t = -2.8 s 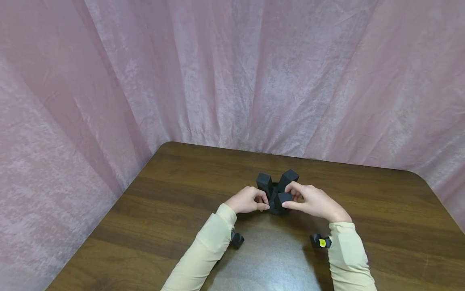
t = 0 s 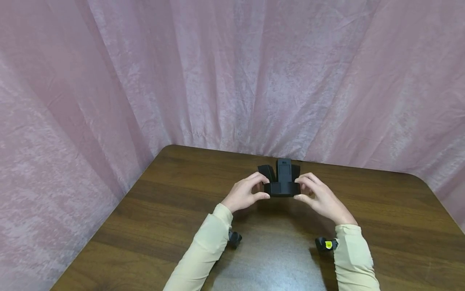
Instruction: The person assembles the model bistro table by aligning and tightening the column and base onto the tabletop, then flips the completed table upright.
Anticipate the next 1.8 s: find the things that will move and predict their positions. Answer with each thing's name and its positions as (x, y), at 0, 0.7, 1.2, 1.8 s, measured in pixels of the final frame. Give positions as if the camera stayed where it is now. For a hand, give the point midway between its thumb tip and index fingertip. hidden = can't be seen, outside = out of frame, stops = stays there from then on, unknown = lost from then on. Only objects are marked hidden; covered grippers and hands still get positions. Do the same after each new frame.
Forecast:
black three-legged model table: (281, 183) (282, 193) (282, 199) (281, 203)

